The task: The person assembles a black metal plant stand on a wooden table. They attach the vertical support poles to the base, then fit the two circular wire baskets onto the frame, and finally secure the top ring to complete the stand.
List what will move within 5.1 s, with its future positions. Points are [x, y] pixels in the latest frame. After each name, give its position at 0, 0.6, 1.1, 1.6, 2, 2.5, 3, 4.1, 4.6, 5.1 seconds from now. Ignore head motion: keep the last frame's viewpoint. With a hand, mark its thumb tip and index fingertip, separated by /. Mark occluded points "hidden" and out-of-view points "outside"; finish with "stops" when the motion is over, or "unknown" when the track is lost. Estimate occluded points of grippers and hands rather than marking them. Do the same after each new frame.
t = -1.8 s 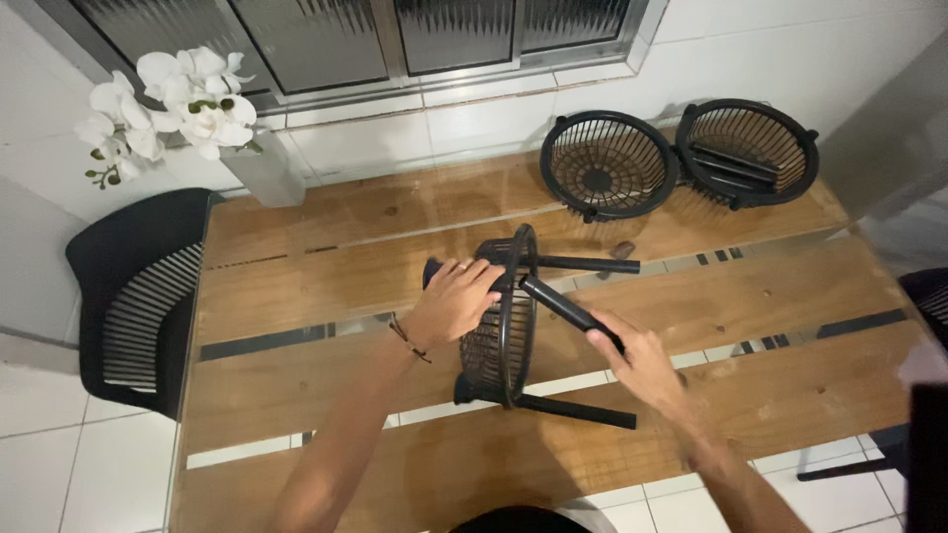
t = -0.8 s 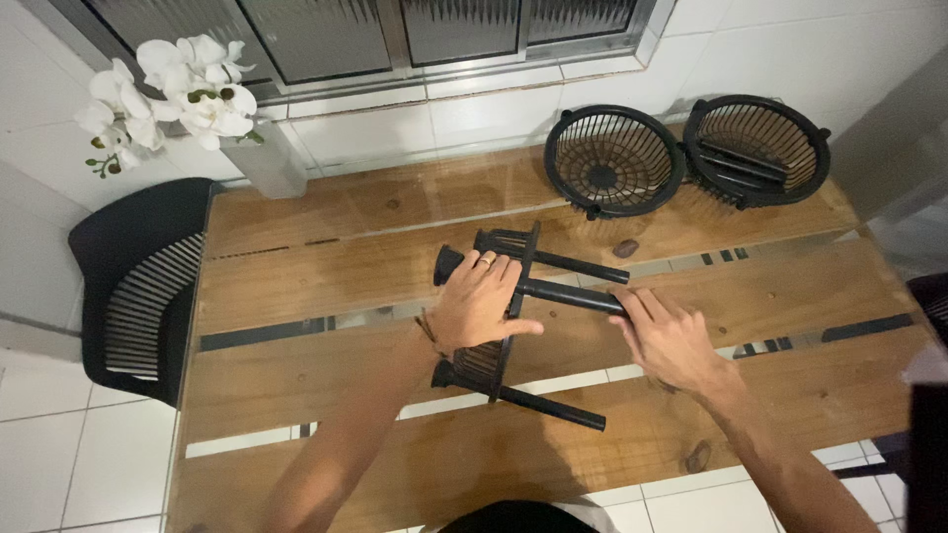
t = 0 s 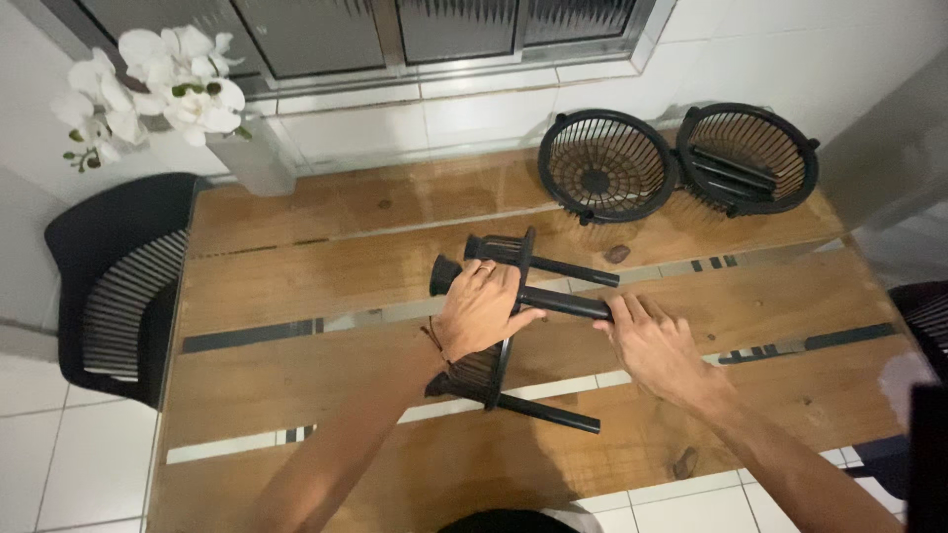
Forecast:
black round basket base with feet: [486, 348] [485, 341] [475, 327] [470, 295] [485, 286] stops
black support pole: [570, 305] [565, 299] [566, 280] [460, 239] [395, 284] [389, 289] stops
black round wire basket: [606, 164] [606, 164] [606, 164] [606, 164] [606, 164] [606, 164] [606, 164] [652, 198] [662, 172] [467, 174]
left hand: [543, 317]/[508, 281] [546, 306]/[516, 272] [513, 288]/[481, 258] [431, 274]/[407, 273] [420, 309]/[398, 332] [429, 338]/[412, 346] [592, 385]/[592, 331] [653, 318]/[620, 277] [626, 354]/[609, 283] [444, 291]/[426, 264]
right hand: [599, 322]/[618, 311] [583, 313]/[606, 308] [548, 429]/[549, 418] [566, 353]/[564, 340] [565, 323]/[564, 309] [553, 335]/[573, 305] [609, 321]/[617, 289] [628, 272]/[626, 250] [620, 288]/[635, 255] [480, 306]/[480, 268]

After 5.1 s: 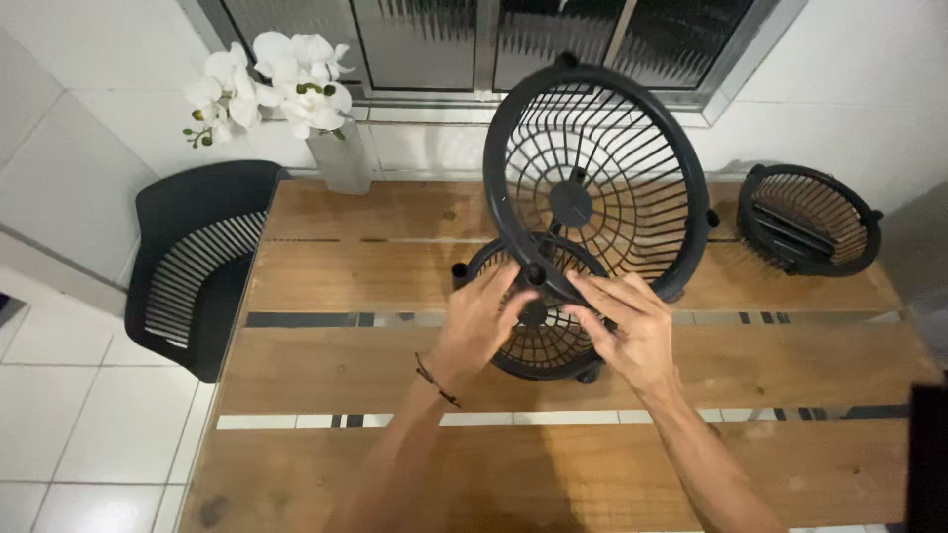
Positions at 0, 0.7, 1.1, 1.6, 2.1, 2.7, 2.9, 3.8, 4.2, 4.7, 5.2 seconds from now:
black round basket base with feet: [536, 318] [536, 318] [544, 308] [470, 331] [475, 336] [488, 326] [486, 326] [475, 326] [477, 330] [478, 332] [478, 339]
black support pole: [461, 277] [461, 277] [483, 269] [515, 278] [554, 297] [575, 309] [582, 312] [566, 306] [562, 311] [557, 306] [535, 280]
black round wire basket: [595, 185] [641, 205] [668, 213] [675, 260] [677, 322] [694, 350] [691, 343] [697, 338] [656, 333] [646, 326] [633, 314]
left hand: [531, 293]/[519, 265] [501, 303]/[467, 266] [490, 270]/[490, 246] [565, 270]/[573, 241] [600, 302]/[614, 267] [638, 334]/[689, 300] [639, 332]/[713, 335] [628, 322]/[644, 294] [631, 321]/[645, 293] [625, 314]/[655, 272] [605, 276]/[634, 253]
right hand: [566, 310]/[575, 274] [638, 311]/[632, 288] [664, 307]/[658, 284] [687, 335]/[695, 321] [680, 385]/[674, 380] [697, 413]/[693, 406] [693, 405]/[687, 403] [704, 396]/[703, 384] [659, 380]/[658, 371] [642, 373]/[645, 354] [623, 428]/[646, 377]

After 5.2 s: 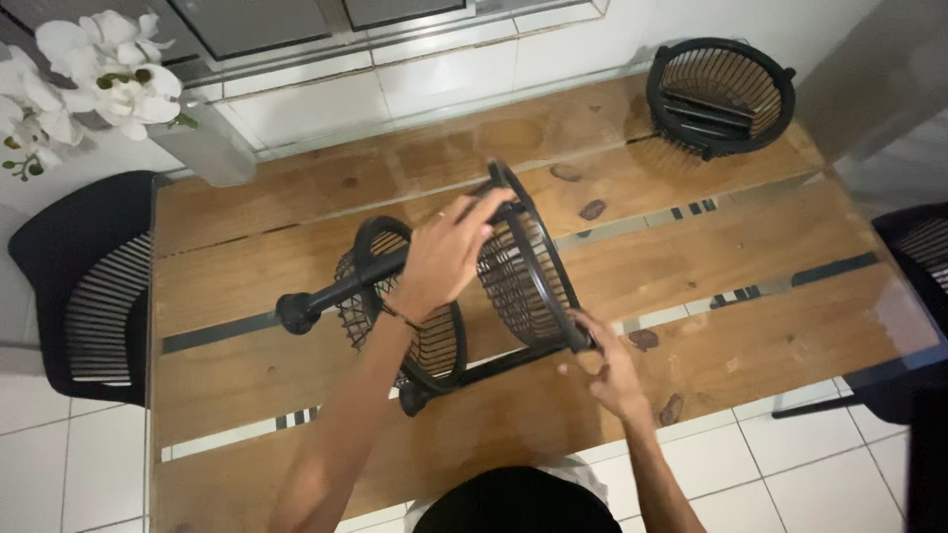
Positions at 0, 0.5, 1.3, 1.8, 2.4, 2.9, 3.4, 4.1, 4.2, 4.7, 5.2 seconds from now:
black round basket base with feet: [400, 314] [402, 305] [426, 303] [441, 313] [466, 328] [494, 297] [487, 313] [471, 286] [476, 280] [488, 283] [495, 282]
black support pole: [422, 249] [404, 228] [371, 215] [351, 207] [367, 230] [387, 202] [412, 165] [432, 150] [440, 144] [478, 135] [504, 140]
black round wire basket: [526, 264] [512, 238] [503, 186] [472, 169] [463, 182] [511, 160] [501, 175] [484, 165] [484, 162] [469, 161] [466, 174]
left hand: [492, 226]/[515, 194] [466, 190]/[479, 156] [416, 130]/[417, 87] [357, 140]/[349, 98] [368, 169]/[366, 140] [425, 217]/[415, 155] [502, 273]/[481, 202] [426, 255]/[412, 209] [414, 245]/[400, 203] [388, 205]/[367, 188] [367, 207]/[367, 198]
right hand: [557, 368]/[569, 312] [562, 318]/[575, 288] [596, 247]/[600, 214] [598, 186]/[592, 153] [558, 197]/[564, 144] [497, 243]/[512, 189] [470, 272]/[486, 209] [606, 190]/[601, 168] [606, 186]/[600, 163] [585, 205]/[579, 175] [577, 207]/[559, 199]

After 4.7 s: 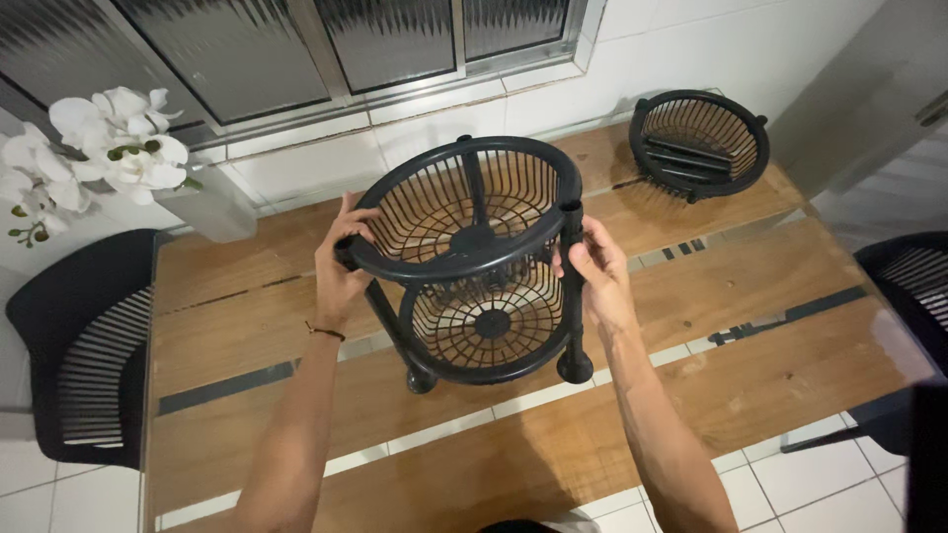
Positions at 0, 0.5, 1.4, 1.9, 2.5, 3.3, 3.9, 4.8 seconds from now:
black round basket base with feet: [489, 321] [495, 321] [484, 443] [457, 423] [465, 438] [467, 461] [449, 459] [486, 440]
black support pole: [474, 188] [497, 192] [514, 297] [527, 371] [545, 363] [564, 355] [548, 357] [499, 369]
black round wire basket: [467, 210] [464, 223] [484, 307] [451, 296] [453, 302] [479, 304] [449, 298] [467, 304]
left hand: [393, 253]/[374, 238] [373, 256]/[373, 248] [393, 275]/[408, 280] [360, 285]/[370, 266] [449, 306]/[451, 308] [389, 262]/[383, 298] [352, 261]/[381, 285] [515, 332]/[488, 256]
right hand: [574, 245]/[567, 220] [566, 247]/[550, 241] [505, 336]/[527, 303] [443, 334]/[445, 284] [452, 337]/[450, 297] [576, 270]/[551, 263] [559, 274]/[534, 263] [504, 298]/[497, 270]

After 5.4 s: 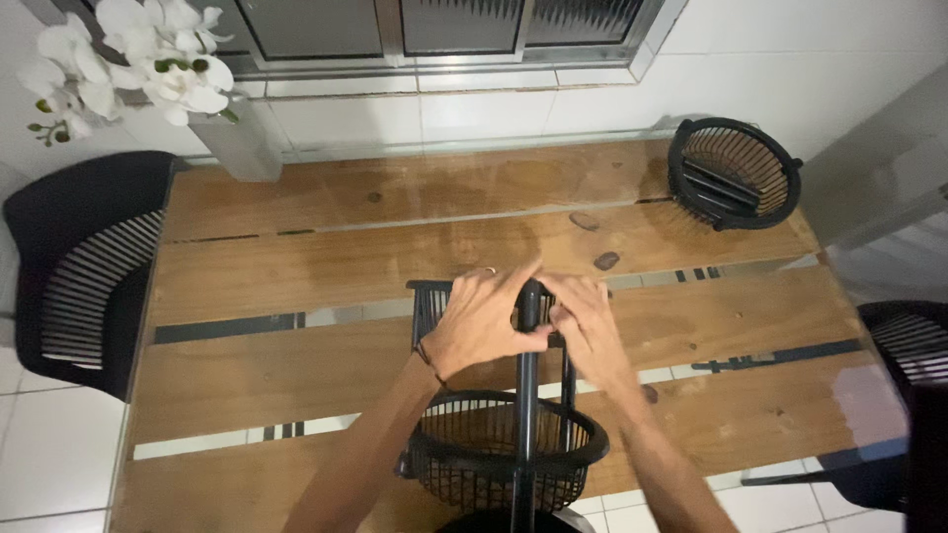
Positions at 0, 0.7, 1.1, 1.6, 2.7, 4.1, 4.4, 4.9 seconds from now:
black round basket base with feet: [504, 449] [496, 418] [489, 396] [506, 389] [496, 437] [507, 286] [510, 268] [507, 275]
black support pole: [527, 378] [611, 364] [614, 351] [559, 340] [506, 393] hidden hidden hidden
black round wire basket: [501, 308] [530, 274] [523, 256] [520, 267] [503, 304] [522, 245] [525, 246] [531, 248]
left hand: [544, 333]/[536, 252] [561, 281]/[554, 238] [539, 250]/[531, 229] [480, 237]/[479, 240] [521, 331]/[507, 297] [519, 328]/[516, 298] [524, 371]/[511, 331] [540, 367]/[528, 331]
right hand: [558, 311]/[547, 278] [571, 267]/[581, 237] [581, 246]/[586, 238] [583, 256]/[572, 242] [529, 305]/[521, 292] [585, 223]/[623, 177] [593, 215]/[611, 206] [600, 209]/[599, 157]

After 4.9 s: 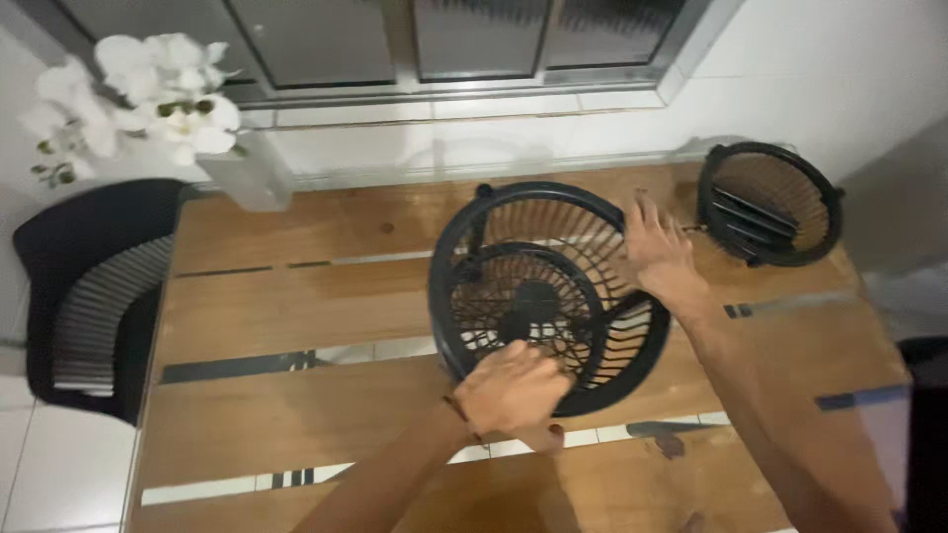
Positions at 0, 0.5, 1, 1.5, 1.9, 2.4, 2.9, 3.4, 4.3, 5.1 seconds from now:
black support pole: hidden hidden hidden hidden hidden [737, 231] [737, 231] [743, 225] [758, 241] [656, 347]
left hand: [560, 443]/[546, 397] [544, 436]/[540, 402] [551, 441]/[538, 405] [559, 364]/[552, 359] [708, 417]/[722, 379] [745, 322]/[737, 285] [735, 293]/[725, 261] [719, 298]/[709, 267] [754, 330]/[736, 283] [516, 453]/[529, 377]
right hand: [624, 253]/[625, 197] [486, 241]/[470, 226] [491, 241]/[463, 224] [543, 286]/[540, 248] [708, 364]/[718, 326] [801, 288]/[797, 271] [749, 254]/[744, 238] [751, 252]/[757, 241] [775, 271]/[778, 254] [691, 378]/[696, 347]

